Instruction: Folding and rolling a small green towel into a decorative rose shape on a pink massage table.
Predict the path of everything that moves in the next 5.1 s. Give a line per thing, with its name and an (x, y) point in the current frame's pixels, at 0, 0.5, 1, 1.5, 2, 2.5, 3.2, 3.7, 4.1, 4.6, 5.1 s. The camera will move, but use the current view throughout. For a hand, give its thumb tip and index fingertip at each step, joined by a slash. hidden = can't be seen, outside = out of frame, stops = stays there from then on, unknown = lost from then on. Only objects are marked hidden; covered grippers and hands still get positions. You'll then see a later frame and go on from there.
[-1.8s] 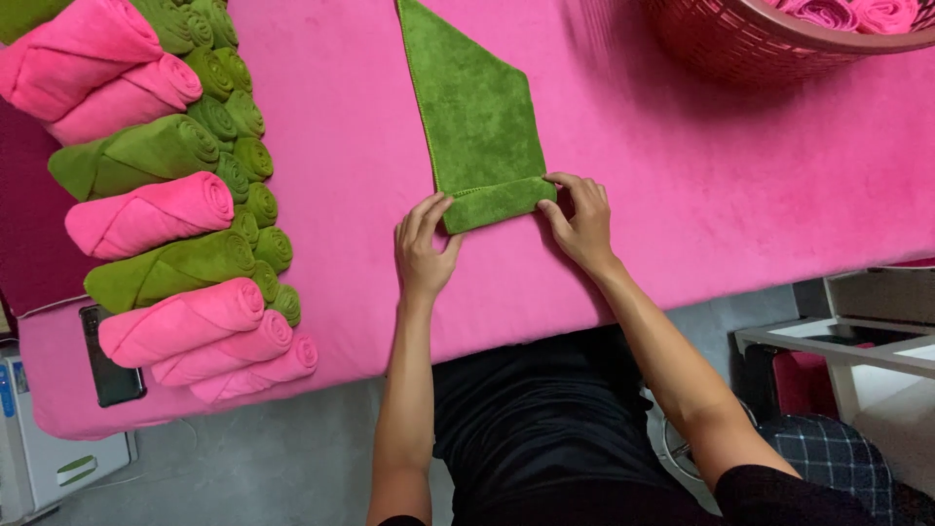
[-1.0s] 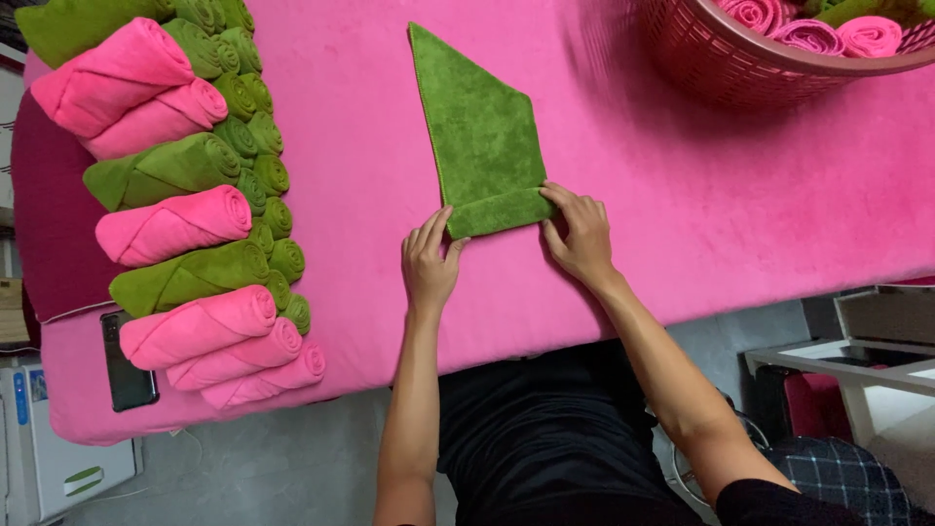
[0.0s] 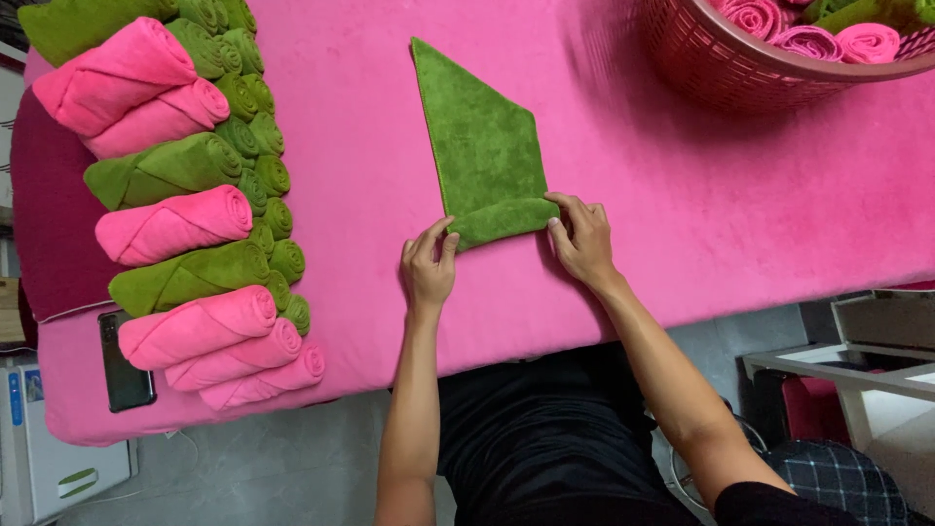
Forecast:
green towel: (486, 164) (486, 169) (487, 166) (487, 165) (488, 178) (489, 191) (486, 185) (486, 180) (487, 188) stops
left hand: (459, 234)/(452, 219) (453, 231)/(444, 214) (478, 243)/(465, 214) (473, 240)/(460, 213) (469, 242)/(455, 226) (461, 233)/(458, 234) (457, 235)/(455, 227) (464, 247)/(468, 217) (473, 256)/(461, 222) (494, 259)/(467, 226) (495, 267)/(463, 234)
right hand: (552, 219)/(545, 195) (552, 217)/(544, 194) (551, 209)/(549, 186) (536, 230)/(546, 186) (546, 219)/(545, 199) (554, 215)/(548, 207) (535, 224)/(532, 200) (536, 225)/(545, 187) (536, 224)/(542, 194) (534, 230)/(538, 201) (535, 233)/(537, 213)

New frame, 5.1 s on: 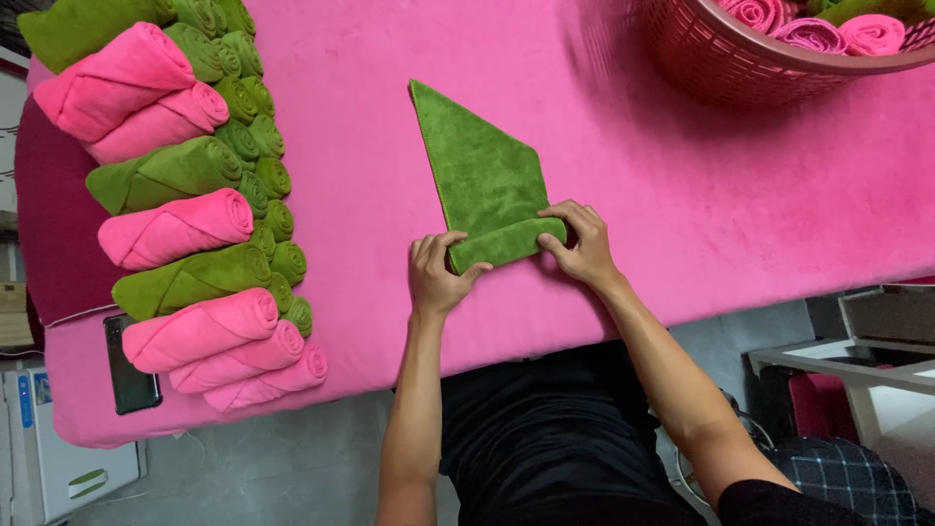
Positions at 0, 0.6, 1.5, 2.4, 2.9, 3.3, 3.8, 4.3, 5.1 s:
green towel: (489, 196) (488, 194) (485, 187) (481, 193) (478, 200) (476, 198) (479, 202) (483, 211) (488, 220)
left hand: (495, 269)/(463, 236) (458, 236)/(457, 235) (474, 256)/(465, 223) (452, 237)/(443, 216) (449, 234)/(448, 217) (473, 251)/(460, 213) (468, 244)/(446, 216) (457, 236)/(447, 222) (493, 262)/(459, 219)
right hand: (535, 234)/(537, 214) (534, 222)/(536, 208) (544, 214)/(546, 192) (545, 220)/(538, 192) (545, 212)/(537, 190) (547, 198)/(537, 188) (538, 221)/(538, 184) (540, 228)/(536, 189) (551, 201)/(545, 186)

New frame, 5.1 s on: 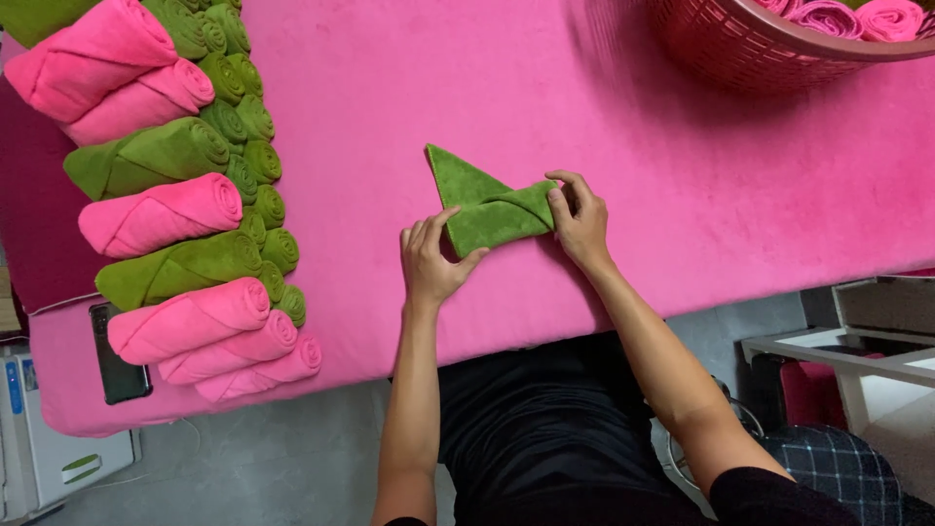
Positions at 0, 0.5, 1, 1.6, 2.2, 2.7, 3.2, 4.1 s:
green towel: (488, 209) (493, 210) (496, 223) (496, 217) (496, 217) (493, 216) (495, 217) (505, 262)
left hand: (493, 253)/(458, 208) (491, 245)/(463, 208) (462, 232)/(456, 222) (485, 243)/(453, 206) (463, 226)/(453, 217) (472, 237)/(441, 194) (484, 247)/(440, 196) (504, 286)/(499, 271)
right hand: (553, 190)/(547, 174) (551, 207)/(540, 178) (540, 226)/(535, 178) (538, 204)/(542, 174) (534, 223)/(542, 170) (532, 205)/(535, 169) (540, 194)/(534, 183) (522, 293)/(513, 249)

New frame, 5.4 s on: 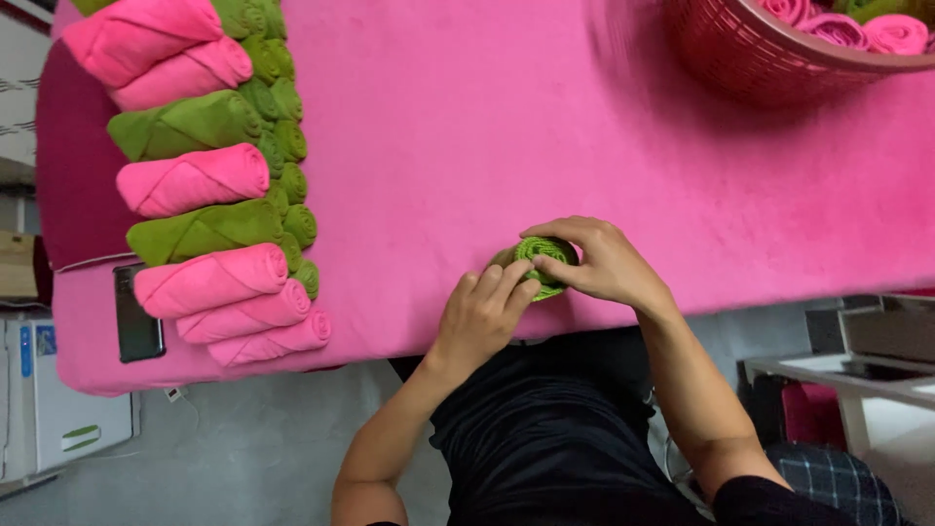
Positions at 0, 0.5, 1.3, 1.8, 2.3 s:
green towel: (541, 267) (528, 267) (524, 265) (468, 252) (154, 74)
left hand: (526, 291)/(535, 280) (523, 279)/(512, 277) (519, 284)/(512, 286) (438, 259)/(434, 240) (101, 83)/(79, 91)
right hand: (536, 263)/(524, 236) (524, 266)/(512, 241) (517, 259)/(507, 240) (524, 227)/(513, 203) (667, 192)/(660, 181)

